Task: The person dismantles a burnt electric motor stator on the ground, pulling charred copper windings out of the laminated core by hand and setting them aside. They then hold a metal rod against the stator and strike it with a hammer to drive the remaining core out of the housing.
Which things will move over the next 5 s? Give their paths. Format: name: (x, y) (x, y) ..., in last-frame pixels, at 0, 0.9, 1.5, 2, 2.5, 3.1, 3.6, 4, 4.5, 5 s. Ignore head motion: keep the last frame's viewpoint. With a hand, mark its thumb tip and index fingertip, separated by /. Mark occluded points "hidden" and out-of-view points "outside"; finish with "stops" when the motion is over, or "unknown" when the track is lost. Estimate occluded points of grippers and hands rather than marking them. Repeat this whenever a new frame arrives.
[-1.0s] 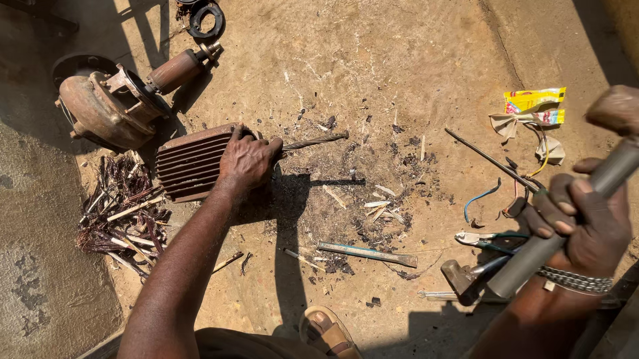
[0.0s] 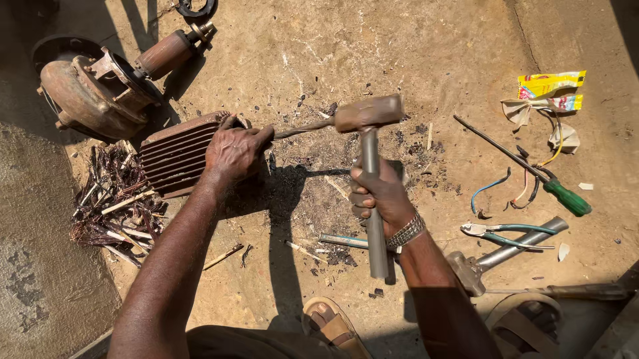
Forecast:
steel-handled sledge hammer: (369, 155) (439, 178) (387, 183) (312, 177) (504, 198) (412, 179) (421, 173) (406, 177) (405, 176) (465, 162)
finned motor stator housing: (190, 156) (168, 159) (159, 162) (159, 163) (153, 164) (155, 160) (162, 150) (172, 150) (203, 148) (206, 153)
rusty metal rod: (292, 133) (266, 141) (255, 146) (253, 151) (249, 152) (242, 141) (238, 142) (238, 142) (299, 142) (299, 148)
left hand: (247, 138)/(262, 132) (233, 145)/(244, 139) (222, 151)/(235, 145) (217, 151)/(232, 152) (219, 155)/(227, 152) (217, 139)/(218, 148) (203, 140)/(162, 107) (210, 151)/(170, 116) (270, 144)/(291, 127) (276, 148)/(273, 150)
right hand: (396, 158)/(407, 152) (431, 199)/(431, 189) (382, 203)/(384, 194) (326, 186)/(333, 181) (536, 171)/(548, 169) (397, 192)/(413, 178) (417, 189)/(433, 174) (405, 194)/(417, 176) (403, 191)/(419, 173) (471, 170)/(446, 169)

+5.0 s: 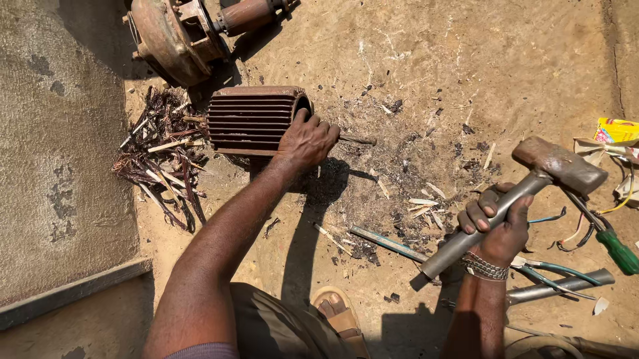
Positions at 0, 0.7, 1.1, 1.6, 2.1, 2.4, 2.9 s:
steel-handled sledge hammer: (521, 191) (489, 198) (365, 203) (379, 183) (380, 177) (401, 180) (418, 173)
finned motor stator housing: (259, 121) (257, 121) (259, 121) (262, 121) (262, 121) (263, 121) (271, 115)
left hand: (326, 133)/(322, 135) (325, 139)/(325, 138) (331, 134)/(324, 136) (335, 133)/(325, 136) (334, 130)/(328, 133) (338, 129)/(349, 116) (344, 156)/(388, 114)
right hand: (526, 201)/(498, 194) (472, 196)/(458, 189) (372, 204)/(360, 207) (373, 196)/(373, 191) (370, 187)/(372, 182) (379, 185)/(385, 180) (399, 185)/(414, 175)

